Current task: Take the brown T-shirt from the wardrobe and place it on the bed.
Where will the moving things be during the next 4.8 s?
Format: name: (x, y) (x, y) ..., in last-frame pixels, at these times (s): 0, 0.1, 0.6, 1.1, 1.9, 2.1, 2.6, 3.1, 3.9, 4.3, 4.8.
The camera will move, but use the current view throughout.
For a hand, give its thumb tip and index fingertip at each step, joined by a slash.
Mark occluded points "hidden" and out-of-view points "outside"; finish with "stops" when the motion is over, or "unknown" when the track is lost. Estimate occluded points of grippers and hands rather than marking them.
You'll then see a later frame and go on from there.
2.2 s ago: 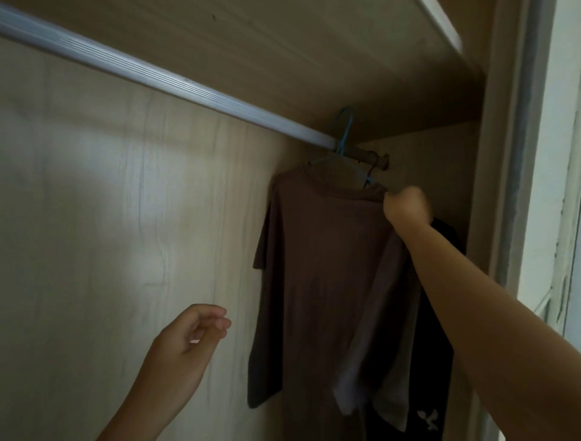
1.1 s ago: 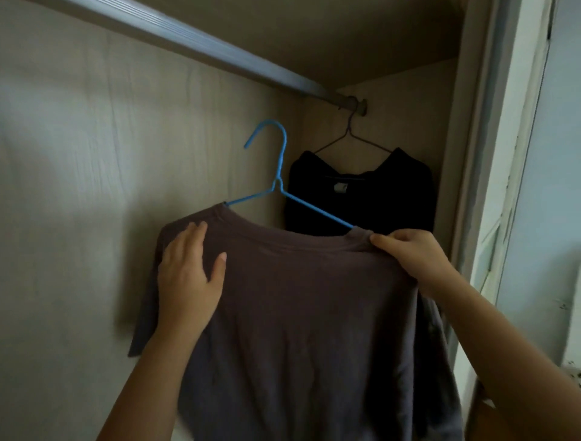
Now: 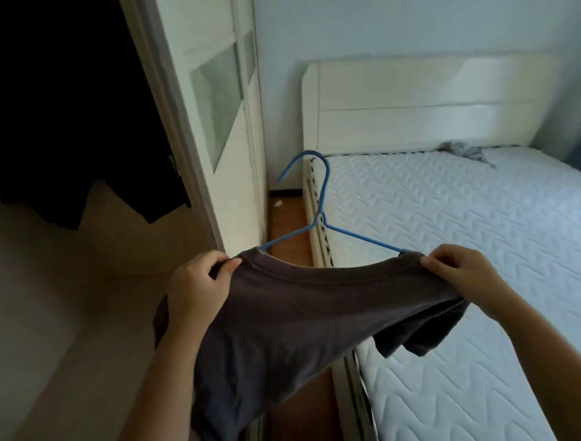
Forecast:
brown T-shirt on blue hanger: (286, 327) (321, 341) outside outside hidden outside outside outside (551, 428) (555, 430) outside
left hand: (235, 259)/(227, 266) (285, 268)/(279, 274) outside outside unknown
right hand: (416, 259)/(423, 271) (477, 293)/(482, 306) outside unknown

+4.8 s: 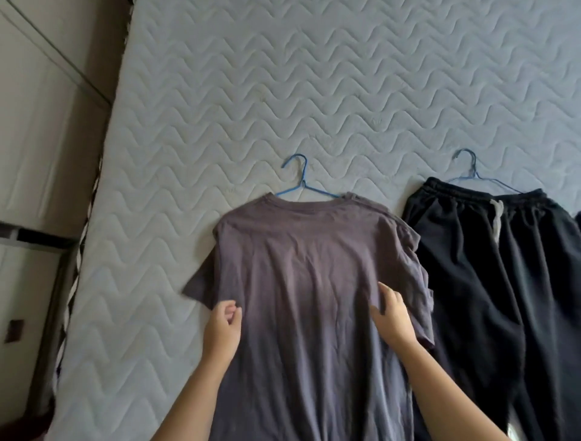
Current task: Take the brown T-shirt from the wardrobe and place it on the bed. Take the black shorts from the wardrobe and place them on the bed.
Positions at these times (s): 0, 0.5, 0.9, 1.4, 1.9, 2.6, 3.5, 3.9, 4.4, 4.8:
left hand: (237, 311)/(234, 307) outside outside unknown
right hand: (373, 310)/(379, 287) outside outside outside outside outside outside unknown

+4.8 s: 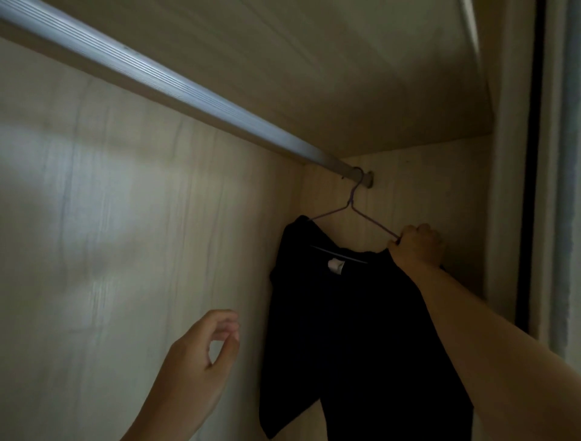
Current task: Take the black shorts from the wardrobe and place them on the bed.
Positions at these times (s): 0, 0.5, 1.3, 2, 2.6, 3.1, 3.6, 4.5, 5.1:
black printed shorts on purple hanger: (354, 341) (357, 344) (298, 416) outside hidden hidden hidden hidden hidden
left hand: (241, 335)/(249, 318) (225, 337)/(235, 324) (220, 330)/(221, 296) outside outside unknown
right hand: (395, 240)/(407, 238) (384, 226)/(382, 232) (368, 279)/(370, 284) outside unknown

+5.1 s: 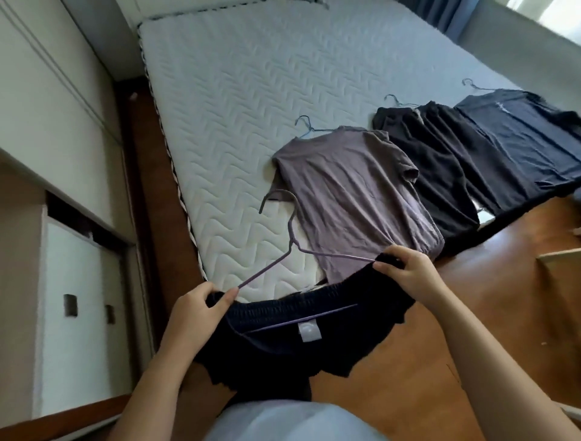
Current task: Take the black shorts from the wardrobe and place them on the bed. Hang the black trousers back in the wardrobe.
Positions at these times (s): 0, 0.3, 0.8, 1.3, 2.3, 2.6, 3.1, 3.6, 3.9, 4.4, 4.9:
black printed shorts on purple hanger: (304, 346) (289, 281) (284, 266) (276, 259) (267, 242) (271, 239) stops
left hand: (235, 285)/(223, 303) (223, 211)/(217, 225) (209, 207)/(206, 213) (208, 198)/(203, 204) (206, 186)/(201, 189) (208, 196)/(204, 196) (244, 254)/(247, 254) (267, 260)/(271, 262) (302, 263)/(308, 266) (498, 303)/(496, 307) (470, 230)/(480, 233)
right hand: (373, 266)/(380, 266) (339, 196)/(343, 195) (299, 173)/(304, 176) (289, 178)/(291, 179) (280, 168)/(286, 167) (305, 180)/(310, 177) (347, 240)/(354, 241) (412, 281)/(413, 284) (469, 333)/(466, 334) outside outside

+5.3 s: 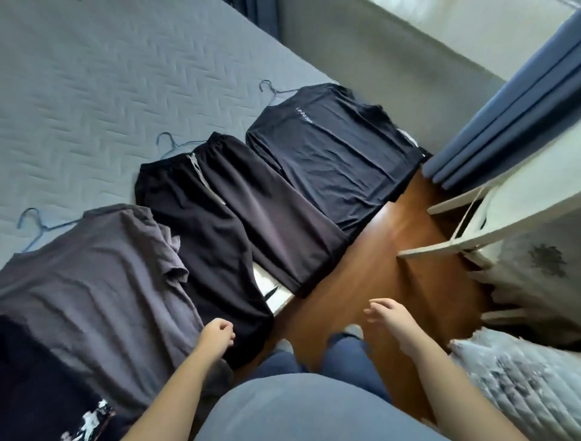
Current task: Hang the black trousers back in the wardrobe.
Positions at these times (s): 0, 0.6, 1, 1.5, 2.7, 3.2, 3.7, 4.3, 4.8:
black drawstring trousers on blue hanger: (231, 227) (231, 227) (231, 227) (228, 204) (252, 206) (306, 209) (312, 268) outside outside
left hand: (227, 328)/(233, 331) (237, 270)/(241, 266) (181, 228)/(178, 230) (160, 209)/(141, 209) (159, 148)/(155, 161) (240, 180)/(229, 189) (310, 389)/(279, 418) outside unknown
right hand: (372, 305)/(367, 304) (368, 181)/(366, 186) (276, 159)/(275, 162) (216, 141)/(223, 134) (251, 100)/(251, 93) (309, 113)/(311, 108) (311, 204)/(313, 194) outside unknown

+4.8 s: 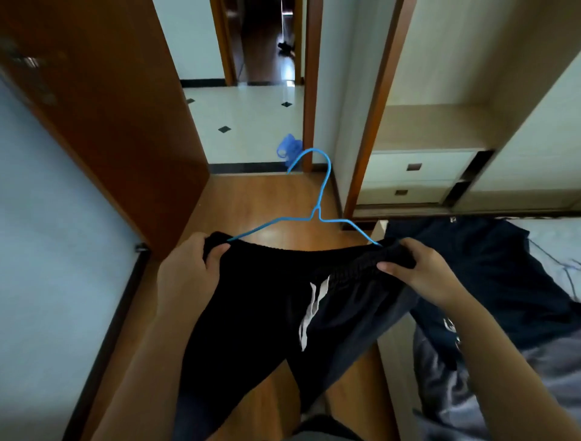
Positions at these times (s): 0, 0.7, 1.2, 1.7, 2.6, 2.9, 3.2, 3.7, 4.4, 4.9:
black drawstring trousers on blue hanger: (290, 327) (320, 148) (402, 109) (463, 99) (484, 69) (492, 61) (491, 32) outside outside outside
left hand: (221, 239)/(215, 244) (285, 72)/(279, 79) (404, 34)/(390, 46) (470, 38)/(458, 41) (482, 2)/(473, 5) outside outside outside outside outside
right hand: (375, 262)/(386, 256) (378, 92)/(381, 94) (484, 74)/(490, 76) (546, 83)/(555, 85) (557, 13)/(561, 18) outside outside outside outside outside

